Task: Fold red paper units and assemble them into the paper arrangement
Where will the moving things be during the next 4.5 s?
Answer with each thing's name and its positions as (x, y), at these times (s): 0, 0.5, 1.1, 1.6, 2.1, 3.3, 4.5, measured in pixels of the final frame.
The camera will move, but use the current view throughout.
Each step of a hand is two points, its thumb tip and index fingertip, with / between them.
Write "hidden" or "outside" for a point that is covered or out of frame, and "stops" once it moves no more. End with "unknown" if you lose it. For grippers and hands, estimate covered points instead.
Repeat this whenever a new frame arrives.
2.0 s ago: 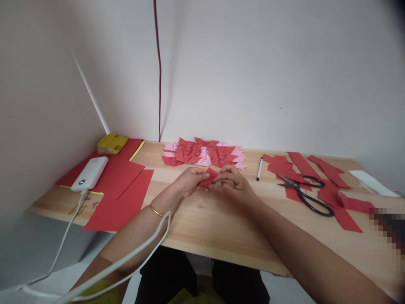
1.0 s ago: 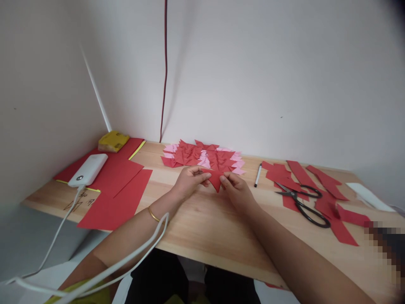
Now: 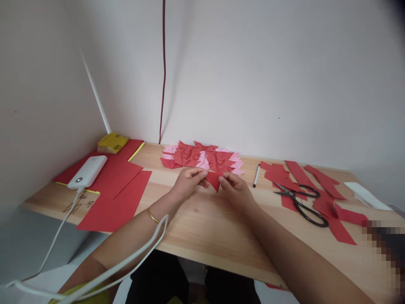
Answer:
left hand: (209, 172)/(210, 176) (212, 177)/(214, 179) (211, 175)/(210, 181) (209, 174)/(208, 181) (208, 172)/(208, 180) (208, 183)/(206, 184) (208, 176)/(205, 181)
right hand: (220, 178)/(219, 183) (218, 181)/(217, 182) (220, 178)/(217, 182) (220, 178)/(221, 185) (221, 178)/(221, 186) (219, 181)/(222, 188) (215, 185)/(220, 193)

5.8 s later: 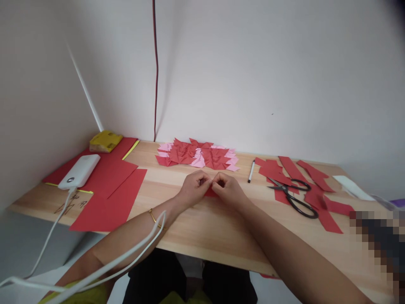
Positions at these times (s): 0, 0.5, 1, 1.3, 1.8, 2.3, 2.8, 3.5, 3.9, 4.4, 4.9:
folded red paper triangle: (211, 191) (190, 168) (212, 180) (210, 171) (210, 173) (208, 173) (209, 176) (209, 178) (203, 178) (206, 176) (205, 182)
left hand: (211, 182)/(210, 186) (189, 160)/(188, 164) (210, 177)/(206, 179) (210, 180)/(205, 181) (213, 183)/(212, 181) (213, 183)/(208, 185) (204, 170)/(202, 174) (205, 169)/(203, 177) (199, 164)/(198, 174) (203, 169)/(202, 175) (208, 175)/(205, 178)
right hand: (213, 184)/(215, 187) (217, 182)/(219, 185) (215, 174)/(216, 179) (215, 175)/(215, 174) (213, 177)/(213, 179) (225, 168)/(222, 168) (211, 179)/(208, 178) (215, 173)/(214, 179) (212, 177)/(212, 185) (214, 174)/(214, 183) (210, 179)/(210, 184)

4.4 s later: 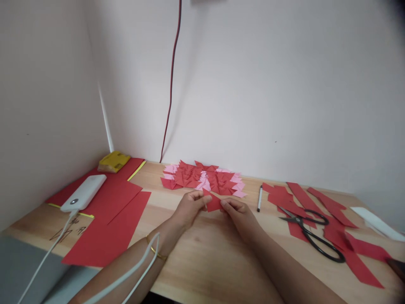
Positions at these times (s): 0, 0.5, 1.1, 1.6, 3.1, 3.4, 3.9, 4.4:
left hand: (210, 195)/(209, 202) (215, 202)/(212, 205) (206, 190)/(207, 202) (213, 200)/(211, 204) (214, 202)/(213, 198) (212, 197)/(211, 198) (213, 199)/(213, 200) (218, 209)/(218, 204)
right hand: (222, 201)/(221, 211) (217, 207)/(217, 213) (218, 207)/(218, 213) (216, 208)/(219, 214) (220, 204)/(218, 205) (222, 203)/(221, 208) (226, 199)/(224, 209) (220, 206)/(218, 205)

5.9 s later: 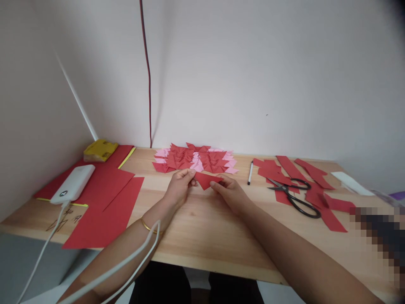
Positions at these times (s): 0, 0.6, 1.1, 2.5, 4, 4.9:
left hand: (197, 170)/(196, 179) (200, 173)/(196, 182) (209, 184)/(208, 182) (207, 185)/(207, 184) (206, 192)/(205, 192) (196, 181)/(196, 181)
right hand: (211, 183)/(209, 183) (213, 180)/(212, 183) (213, 181)/(212, 181) (212, 183)/(212, 185) (214, 183)/(218, 187) (211, 188)/(218, 193)

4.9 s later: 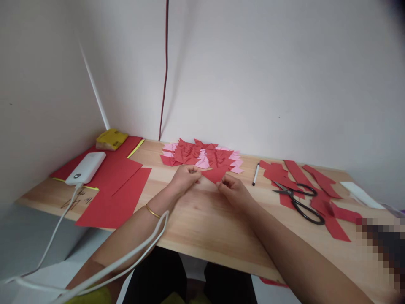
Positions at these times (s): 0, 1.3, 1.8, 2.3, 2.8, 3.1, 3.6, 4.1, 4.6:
folded red paper triangle: (213, 176) (215, 174) (219, 184) (211, 179) (209, 179) (209, 189) (210, 192) stops
left hand: (202, 176)/(202, 176) (205, 171)/(203, 173) (216, 183)/(216, 184) (205, 173)/(201, 176) (202, 168)/(198, 173) (199, 180)/(196, 184) (201, 187)/(205, 191) (204, 196)/(211, 193) (207, 199)/(212, 193)
right hand: (216, 184)/(223, 189) (225, 175)/(225, 165) (219, 184)/(217, 184) (227, 182)/(226, 183) (224, 181)/(224, 184) (225, 192)/(225, 194) (225, 192)/(217, 190) (225, 190)/(217, 189) (216, 190)/(219, 187)

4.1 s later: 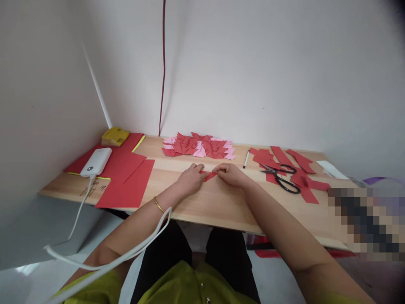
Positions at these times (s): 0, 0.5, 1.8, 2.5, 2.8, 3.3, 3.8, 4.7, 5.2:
folded red paper triangle: (210, 176) (209, 177) (209, 178) (206, 187) (205, 177) (200, 178) (203, 168) (201, 171) (200, 171)
left hand: (203, 179)/(208, 176) (205, 181)/(209, 176) (207, 185)/(209, 176) (209, 218)/(205, 184) (208, 200)/(206, 176) (196, 179)/(196, 168) (199, 169)/(197, 159) (194, 166)/(195, 168) (193, 166)/(193, 166)
right hand: (220, 173)/(213, 173) (212, 173)/(215, 172) (217, 180)/(208, 175) (207, 200)/(208, 184) (209, 177)/(209, 177) (203, 181)/(206, 175) (206, 171)/(206, 164) (208, 170)/(207, 169) (208, 170)/(207, 168)

